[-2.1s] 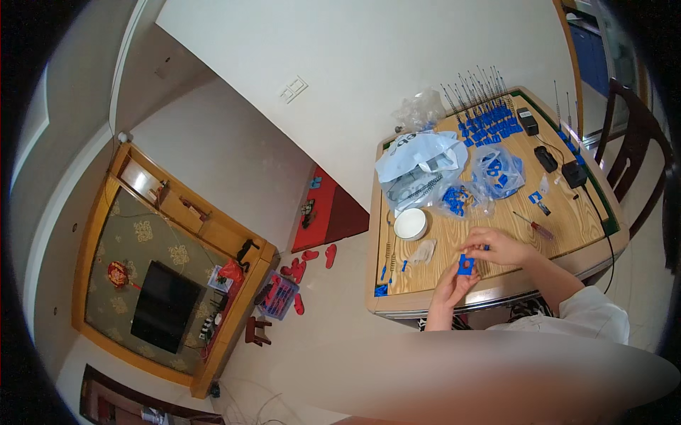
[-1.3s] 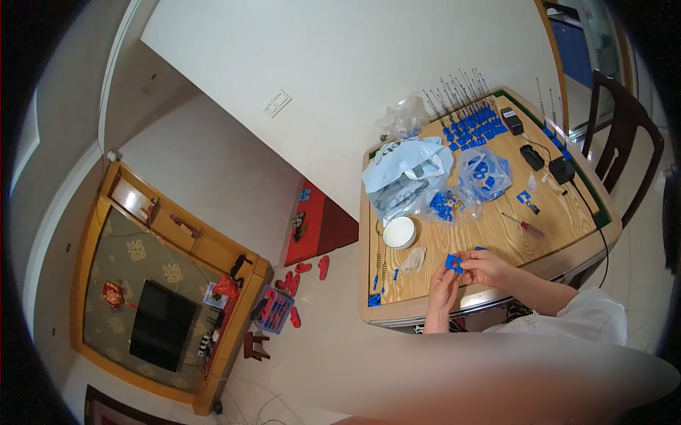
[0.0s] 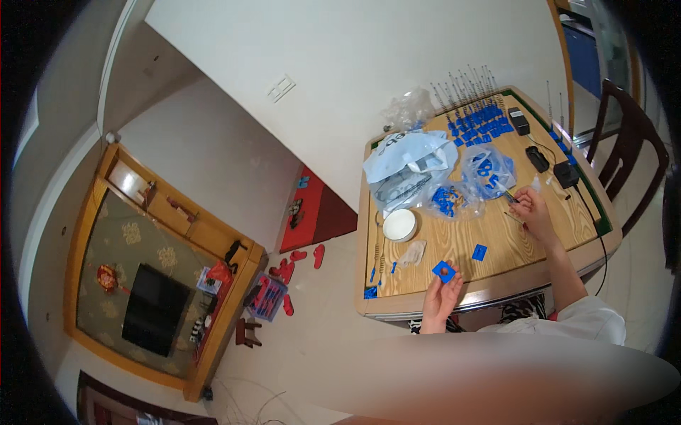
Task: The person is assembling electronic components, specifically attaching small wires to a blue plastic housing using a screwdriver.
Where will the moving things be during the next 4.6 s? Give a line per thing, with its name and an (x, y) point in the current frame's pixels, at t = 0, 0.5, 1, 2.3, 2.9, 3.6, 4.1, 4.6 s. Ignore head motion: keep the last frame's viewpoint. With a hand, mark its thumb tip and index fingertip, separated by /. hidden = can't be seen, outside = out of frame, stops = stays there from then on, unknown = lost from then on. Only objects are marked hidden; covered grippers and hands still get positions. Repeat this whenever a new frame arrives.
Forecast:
yellow and black glue tube: (510, 198) (450, 262) (442, 272) (444, 267) (445, 265) (454, 257) (451, 257) (454, 264)
right hand: (514, 205)/(515, 196) (470, 259)/(467, 250) (462, 265)/(459, 257) (464, 260)/(459, 254) (466, 258)/(461, 252) (474, 250)/(470, 245) (472, 250)/(468, 246) (475, 256)/(471, 253)

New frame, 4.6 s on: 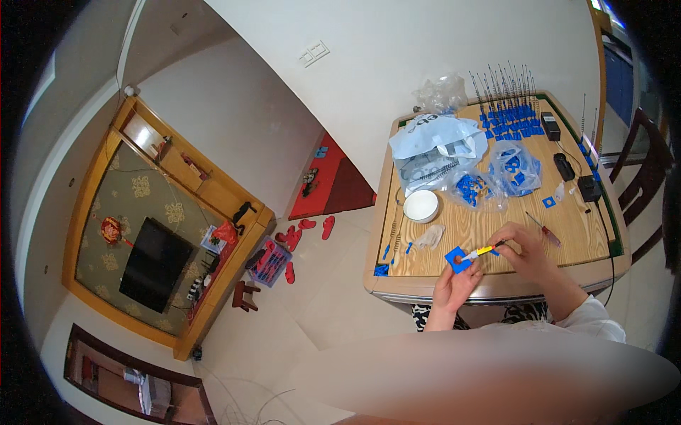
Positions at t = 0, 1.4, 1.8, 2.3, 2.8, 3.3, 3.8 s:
blue plastic cover with round hole: (459, 260) (455, 258) (454, 258) (455, 258) (458, 257) (468, 257) (474, 257)
yellow and black glue tube: (484, 251) (486, 250) (489, 247) (489, 250) (519, 214) (554, 207) (555, 207)
left hand: (444, 267)/(461, 253) (442, 264)/(458, 250) (441, 264)/(456, 252) (441, 264)/(456, 251) (447, 262)/(462, 250) (457, 260)/(472, 251) (466, 261)/(479, 247)
right hand: (500, 248)/(498, 244) (502, 249)/(499, 243) (502, 250)/(502, 240) (503, 253)/(503, 245) (527, 221)/(529, 215) (558, 207)/(560, 208) (513, 240)/(508, 243)

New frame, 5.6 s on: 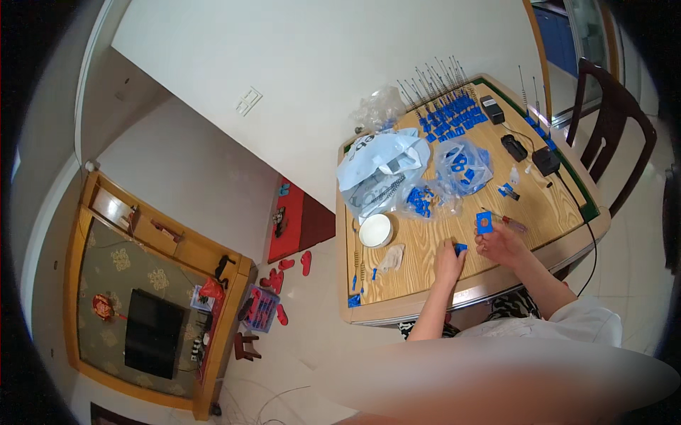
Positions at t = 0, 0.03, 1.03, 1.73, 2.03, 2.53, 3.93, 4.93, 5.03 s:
blue plastic cover with round hole: (484, 223) (484, 222) (426, 212) (426, 238) (412, 261) (409, 269) (407, 273) stops
blue plastic housing base: (460, 249) (460, 248) (412, 266) (410, 271) (411, 268) (409, 273) stops
left hand: (463, 247)/(455, 244) (463, 248)/(455, 245) (412, 275)/(405, 263) (409, 282)/(398, 268) stops
right hand: (495, 221)/(480, 222) (494, 221)/(480, 222) (436, 216)/(416, 218) (435, 233)/(417, 237) (424, 267)/(415, 255) (419, 279)/(409, 265) (417, 285)/(404, 272) stops

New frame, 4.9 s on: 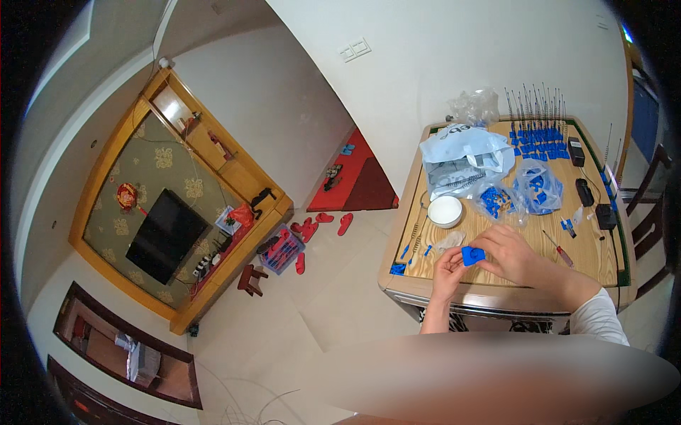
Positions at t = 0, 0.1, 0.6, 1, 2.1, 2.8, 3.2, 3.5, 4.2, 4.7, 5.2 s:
blue plastic cover with round hole: (473, 255) (473, 255) (473, 256) (474, 256) (473, 255) (473, 255) (473, 255) (463, 256) (461, 260) (492, 260) (509, 250)
right hand: (482, 266)/(477, 248) (482, 266)/(477, 248) (482, 266)/(477, 248) (482, 266)/(477, 248) (482, 266)/(477, 248) (482, 267)/(477, 248) (481, 268)/(477, 247) (485, 264)/(480, 225) (516, 254)/(516, 246) (500, 269)/(501, 231) (508, 263)/(508, 225)

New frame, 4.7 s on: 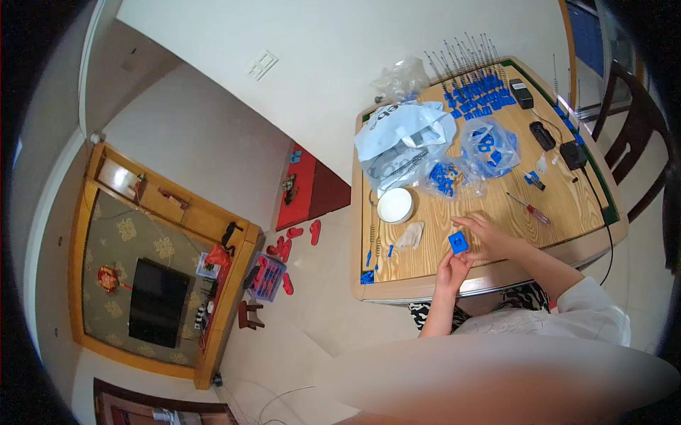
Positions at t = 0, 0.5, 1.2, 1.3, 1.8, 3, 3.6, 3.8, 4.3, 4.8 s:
blue plastic cover with round hole: (459, 242) (474, 228) (484, 219) stops
right hand: (468, 254)/(456, 216) (476, 243)/(464, 204) (494, 218)/(497, 203) (496, 218)/(500, 212) (494, 221)/(496, 218) (494, 221)/(497, 218) (499, 213)/(502, 211) (507, 205)/(510, 204) (494, 219)/(497, 216) (498, 212)/(500, 210)

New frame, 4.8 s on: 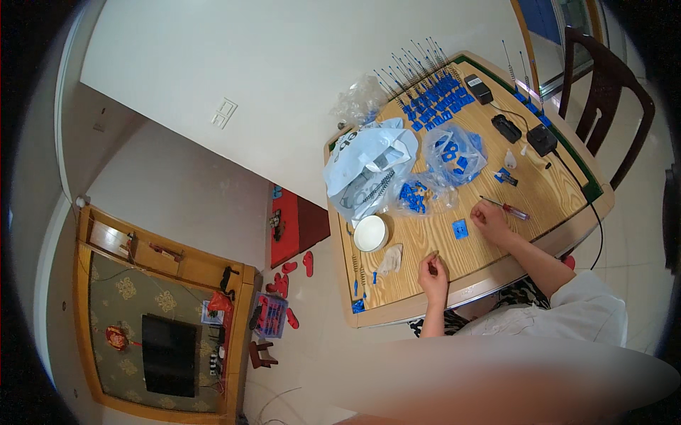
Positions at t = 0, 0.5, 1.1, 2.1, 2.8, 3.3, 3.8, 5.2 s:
left hand: (437, 259)/(434, 255) (436, 258)/(434, 254) (436, 258)/(434, 255) (437, 258)/(434, 253) (427, 261)/(424, 258) (395, 263)/(390, 257) (394, 273)/(389, 267) (394, 261)/(389, 256)
right hand: (473, 218)/(475, 216) (470, 223)/(472, 220) (469, 225)/(472, 221) (470, 225)/(471, 221) (459, 232)/(459, 230) (398, 257)/(394, 253) (411, 256)/(403, 253) (409, 264)/(407, 260)

